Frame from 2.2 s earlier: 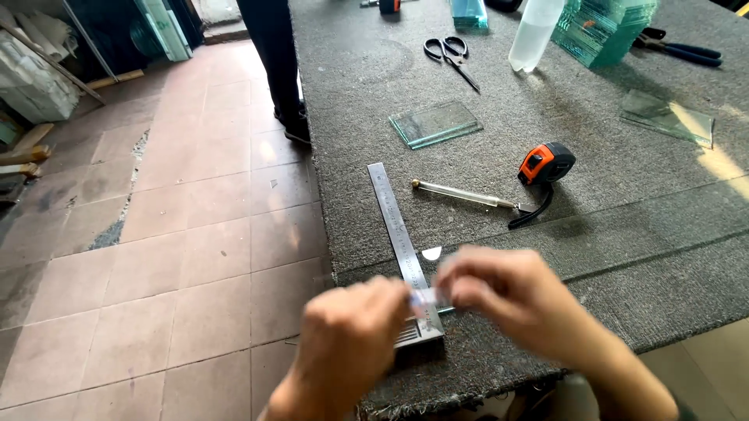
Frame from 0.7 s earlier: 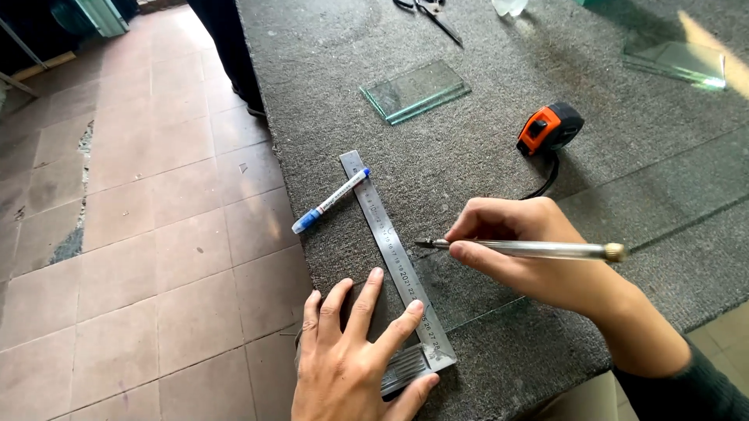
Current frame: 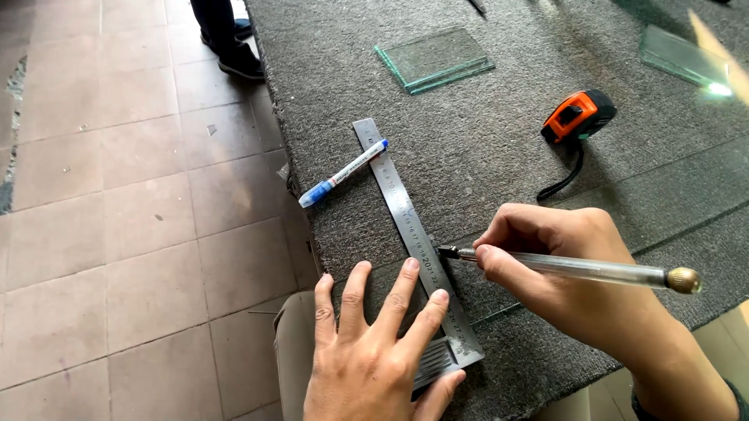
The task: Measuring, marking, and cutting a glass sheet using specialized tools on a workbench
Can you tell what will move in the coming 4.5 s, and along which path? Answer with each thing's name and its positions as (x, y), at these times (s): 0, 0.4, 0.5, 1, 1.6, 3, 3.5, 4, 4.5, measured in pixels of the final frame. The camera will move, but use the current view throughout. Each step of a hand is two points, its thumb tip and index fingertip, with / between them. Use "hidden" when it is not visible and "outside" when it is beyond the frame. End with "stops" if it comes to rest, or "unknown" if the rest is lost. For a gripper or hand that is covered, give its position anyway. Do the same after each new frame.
blue and white marker pen: (344, 173) (344, 173) (344, 173) (344, 173) (344, 173) (344, 173) (344, 173) (329, 164) (368, 75)
steel try square: (417, 243) (413, 243) (413, 243) (414, 240) (415, 239) (415, 238) (417, 250) (399, 178) (368, 41)
glass cutter with brass end: (562, 267) (536, 268) (533, 268) (521, 291) (508, 277) (535, 388) (640, 378) (667, 341) (654, 338)
left hand: (464, 374)/(442, 295) (464, 377)/(440, 295) (464, 377)/(440, 295) (466, 373)/(437, 295) (466, 372)/(435, 293) (461, 374)/(437, 293) (465, 406)/(416, 340) (434, 290)/(410, 272) (298, 231)/(291, 251)
right hand: (481, 254)/(490, 271) (466, 253)/(485, 273) (464, 253)/(485, 270) (457, 269)/(478, 277) (467, 261)/(471, 266) (509, 371)/(509, 358) (564, 339)/(549, 344) (589, 301)/(565, 301) (589, 299)/(566, 300)

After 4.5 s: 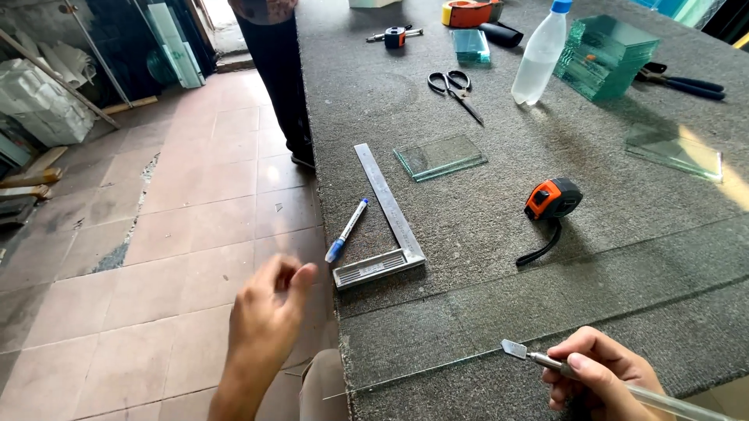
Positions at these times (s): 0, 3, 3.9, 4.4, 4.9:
glass cutter with brass end: (614, 389) (641, 293) (631, 127) (619, 122) (643, 140)
left hand: (312, 269)/(309, 288) (388, 193)/(383, 177) (381, 196)/(378, 180) stops
right hand: (571, 358)/(553, 359) (574, 259)/(562, 274) (625, 124)/(615, 122) (610, 128)/(602, 126) (650, 116)/(641, 109)

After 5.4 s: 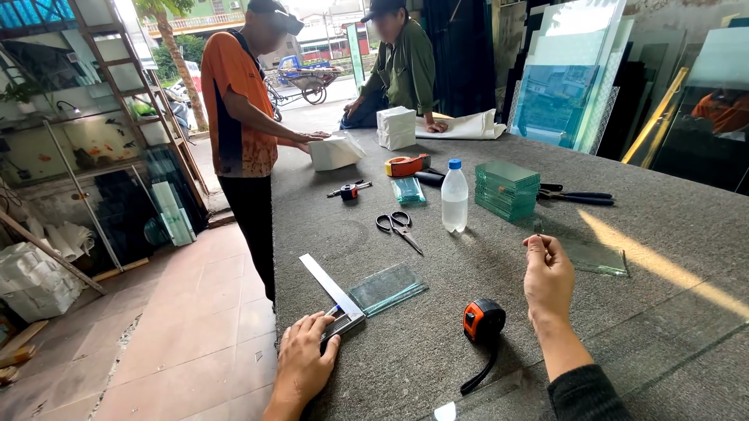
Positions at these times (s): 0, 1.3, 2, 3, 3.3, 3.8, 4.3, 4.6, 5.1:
glass cutter with brass end: (538, 248) (494, 313) (486, 317) stops
orange and black tape measure with strap: (483, 319) (483, 319) (489, 332) (469, 304) (478, 295) (474, 294) (451, 317) outside outside
long clear glass strip: (620, 349) (620, 349) (528, 408) outside outside outside outside stops
left hand: (338, 336)/(333, 319) (340, 341)/(333, 325) outside outside outside outside outside outside outside
right hand: (533, 240)/(524, 246) (475, 294)/(469, 296) (467, 338)/(469, 334) (454, 294)/(453, 290) (463, 284)/(464, 282) (458, 283)/(462, 282) (441, 309)/(437, 298) outside outside

